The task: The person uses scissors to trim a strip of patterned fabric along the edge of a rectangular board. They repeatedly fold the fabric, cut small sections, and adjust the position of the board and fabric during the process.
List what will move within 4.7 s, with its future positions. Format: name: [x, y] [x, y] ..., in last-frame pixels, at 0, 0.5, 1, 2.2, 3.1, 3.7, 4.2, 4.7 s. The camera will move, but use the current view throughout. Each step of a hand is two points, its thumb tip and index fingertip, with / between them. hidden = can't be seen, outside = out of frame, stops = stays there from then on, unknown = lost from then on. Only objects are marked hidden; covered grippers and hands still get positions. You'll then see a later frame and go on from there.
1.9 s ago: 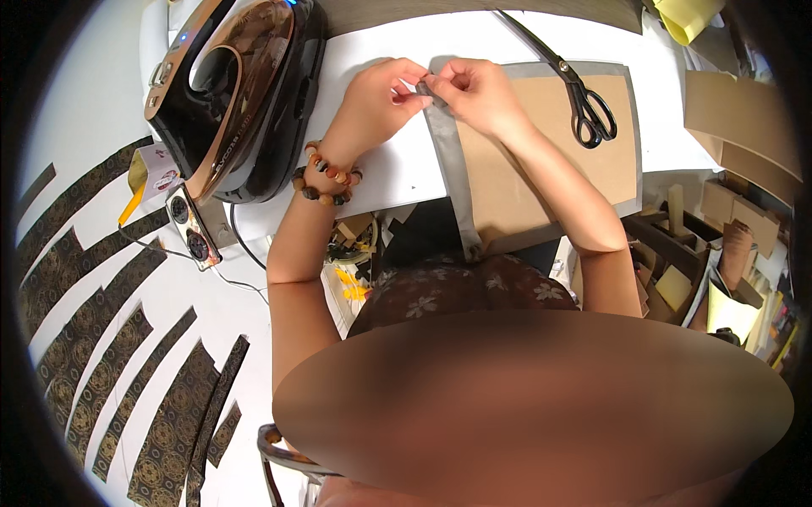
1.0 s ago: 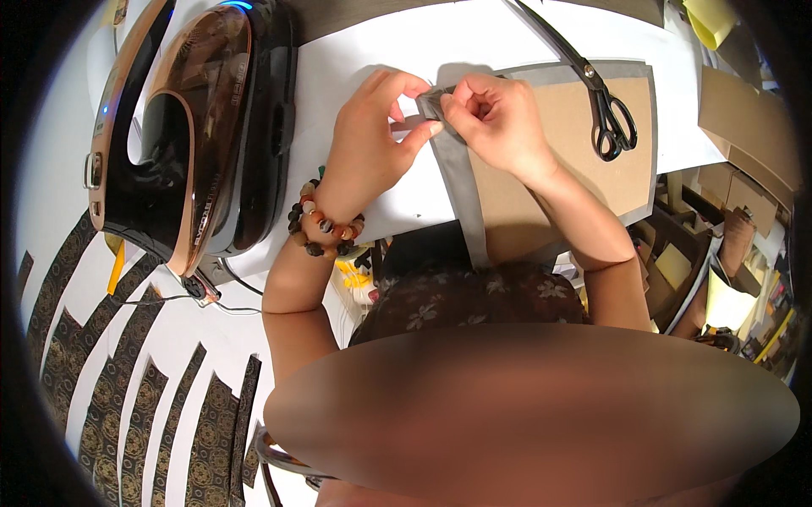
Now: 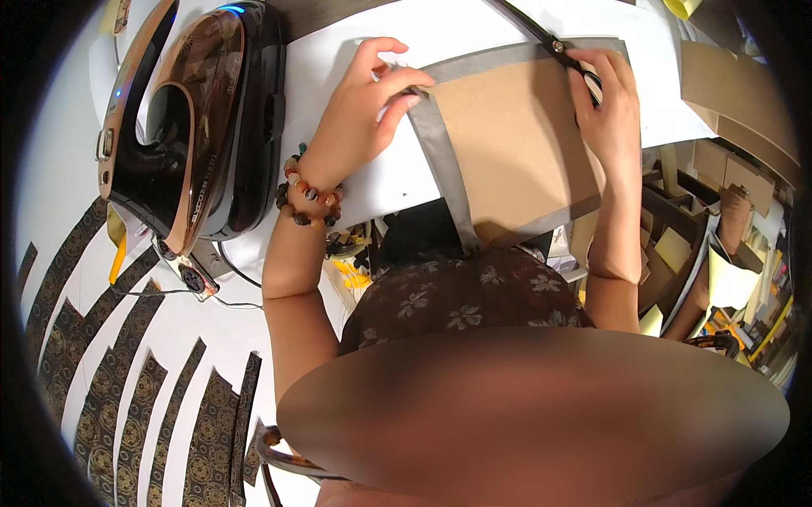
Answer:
black tailor scissors: [561, 49] [561, 62] [508, 117] [546, 61] [563, 72] stops
left hand: [412, 97]/[422, 83] [400, 70]/[402, 69] [402, 60]/[403, 58] [389, 58]/[400, 59] [388, 70]/[405, 40] [413, 111]/[380, 70] [414, 115]/[381, 80] [415, 120]/[389, 80]
right hand: [576, 68]/[576, 52] [582, 115]/[593, 97] [540, 178]/[549, 140] [530, 103]/[539, 80] [392, 66]/[417, 67] [411, 79]/[430, 94] [410, 83]/[435, 98] [417, 75]/[434, 97]

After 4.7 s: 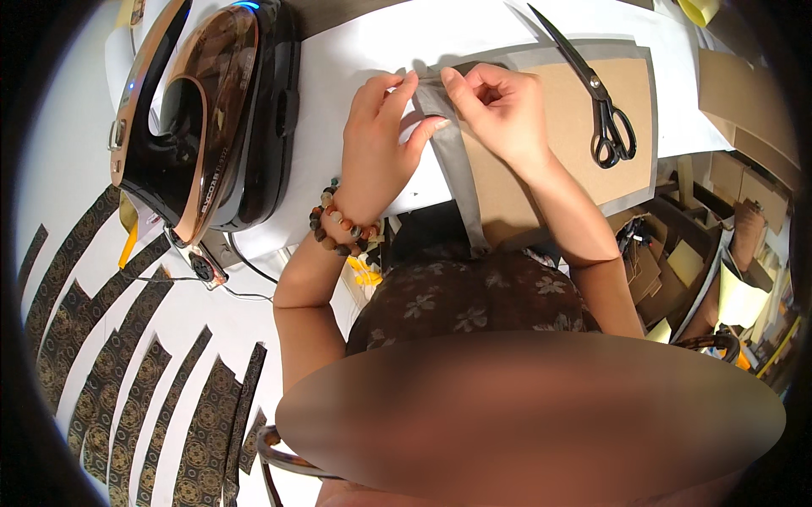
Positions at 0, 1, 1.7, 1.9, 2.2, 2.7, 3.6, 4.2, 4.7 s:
left hand: [440, 123]/[415, 81] [440, 119]/[412, 79] [437, 118]/[419, 79] [436, 117]/[419, 80] [435, 118]/[419, 77] [429, 121]/[420, 76] [432, 123]/[433, 74] [430, 128]/[421, 79] [434, 131]/[413, 80]
right hand: [444, 77]/[461, 101] [435, 82]/[457, 98] [439, 69]/[456, 93] [425, 71]/[449, 94] [433, 83]/[448, 97] [436, 88]/[451, 102] [435, 97]/[454, 110] stops

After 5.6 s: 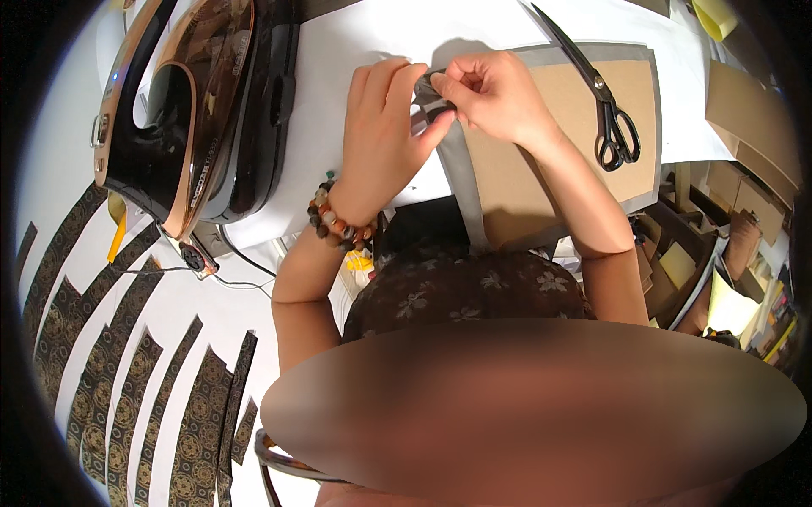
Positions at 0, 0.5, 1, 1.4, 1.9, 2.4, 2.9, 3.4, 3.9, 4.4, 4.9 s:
black tailor scissors: [599, 87] [599, 87] [599, 87] [599, 87] [588, 84] [572, 78] [579, 95] [552, 97] [537, 98] [537, 100] [532, 108]
brown board with grey fabric edging: [552, 144] [545, 156] [533, 117] [529, 122] [532, 142] [546, 139] [539, 136] [539, 136] [545, 132] stops
left hand: [445, 113]/[429, 71] [454, 109]/[424, 74] [446, 166]/[464, 177] [418, 169]/[459, 168] [421, 169]/[436, 168] [435, 160]/[459, 168] [403, 135]/[391, 124] [416, 94]/[415, 92] [426, 108]/[425, 93] stops
right hand: [438, 84]/[453, 102] [620, 47]/[614, 55] [645, 127]/[645, 121] [638, 127]/[645, 114] [586, 117]/[598, 98] [569, 120]/[588, 108] [581, 149]/[597, 121] [586, 147]/[593, 112] [574, 146]/[584, 109] [574, 151]/[583, 112] [573, 158]/[578, 118]

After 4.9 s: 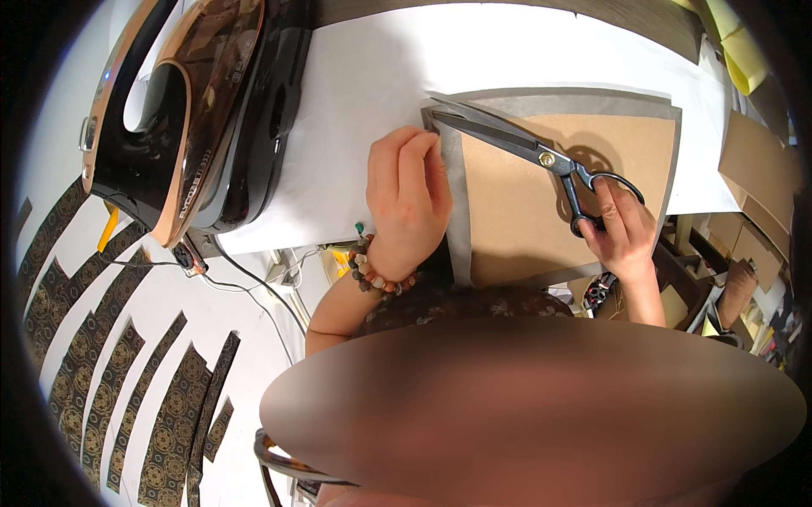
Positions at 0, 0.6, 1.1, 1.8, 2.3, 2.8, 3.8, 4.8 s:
black tailor scissors: [548, 160] [543, 168] [556, 171] [578, 47] [578, 47] [578, 47] hidden outside
brown board with grey fabric edging: [558, 190] [557, 190] [554, 190] [558, 196] [555, 191] [555, 189] [563, 217] [618, 199]
left hand: [432, 147]/[431, 135] [428, 149]/[427, 138] [425, 144]/[423, 136] [417, 136]/[413, 132] [416, 138]/[412, 134] [417, 139]/[414, 135] [425, 132]/[429, 81] [440, 205]/[439, 184]
right hand: [582, 216]/[595, 178] [589, 214]/[593, 187] [594, 217]/[598, 191] [477, 141]/[451, 111] [467, 145]/[443, 114] [466, 147]/[438, 113] [600, 262]/[591, 256] outside

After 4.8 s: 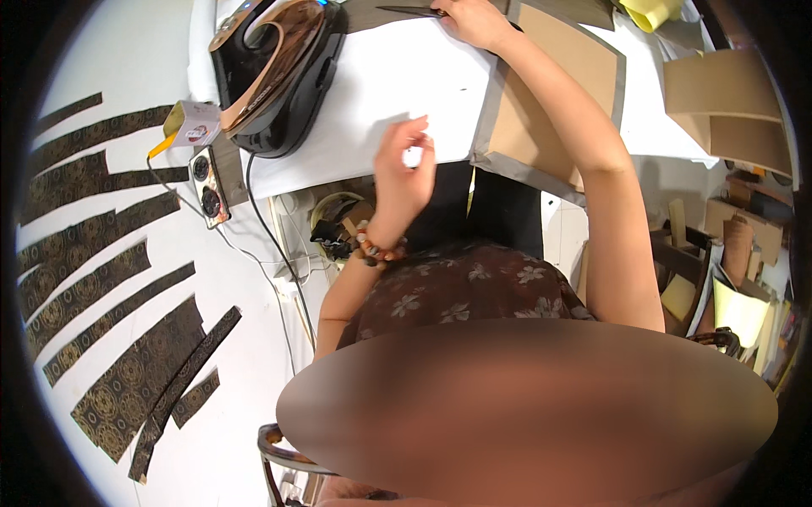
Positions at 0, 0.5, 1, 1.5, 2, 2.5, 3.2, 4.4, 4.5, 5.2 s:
brown board with grey fabric edging: [553, 104] [553, 104] [553, 104] [547, 131] [549, 134] [550, 137] [551, 143] [537, 121] stops
black and copper cordless iron: [266, 61] [258, 63] [297, 54] [406, 142] [410, 145] [412, 137] [413, 139] [245, 101] [244, 95] [215, 89]
left hand: [428, 142]/[426, 123] [285, 28]/[275, 26] [205, 39]/[221, 33] [361, 140]/[380, 128] [384, 125]/[394, 133] [394, 98]/[398, 109] [407, 97]/[396, 108] [178, 96]/[192, 68] [169, 97]/[178, 74] [228, 10]/[218, 25]
right hand: [447, 14]/[441, 3] [257, 0]/outside [433, 12]/outside [515, 91]/[516, 76] [514, 93]/[517, 80] [510, 93]/[514, 61] [505, 96]/[506, 66] [497, 89]/[497, 60] [499, 88]/[500, 60] [507, 93]/[506, 63]

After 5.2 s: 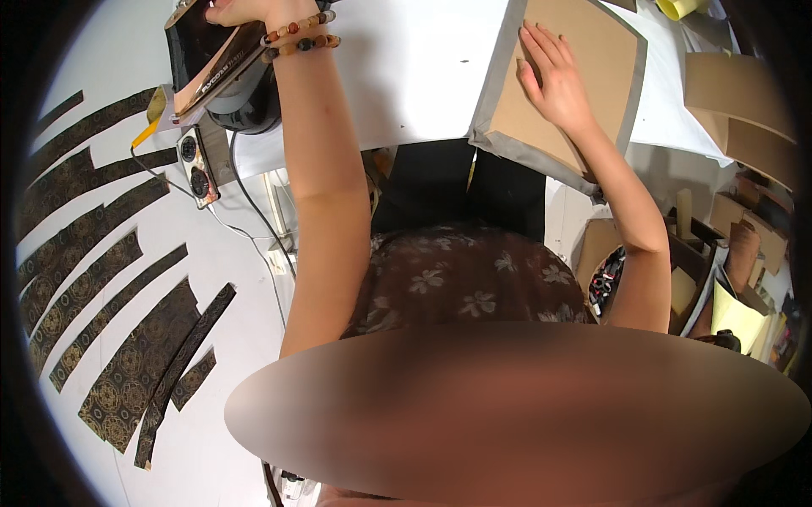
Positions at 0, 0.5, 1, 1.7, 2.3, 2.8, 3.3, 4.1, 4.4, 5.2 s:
black and copper cordless iron: [216, 51] [247, 39] stops
left hand: outside [433, 77]/[442, 74] [478, 151]/[482, 131] [469, 145]/[480, 139] [478, 132]/[488, 142] [487, 130]/[488, 142] [490, 130]/[488, 141] [490, 127]/[491, 141] [489, 127]/[491, 140] [478, 128]/[490, 142]
right hand: [527, 64]/[529, 33] [538, 66]/[537, 38] [515, 100]/[504, 88] [501, 126]/[495, 94] [501, 129]/[495, 106] [512, 112]/[504, 101] [515, 122]/[512, 114] [512, 129]/[516, 118] [509, 131]/[516, 124] [503, 125]/[522, 125]

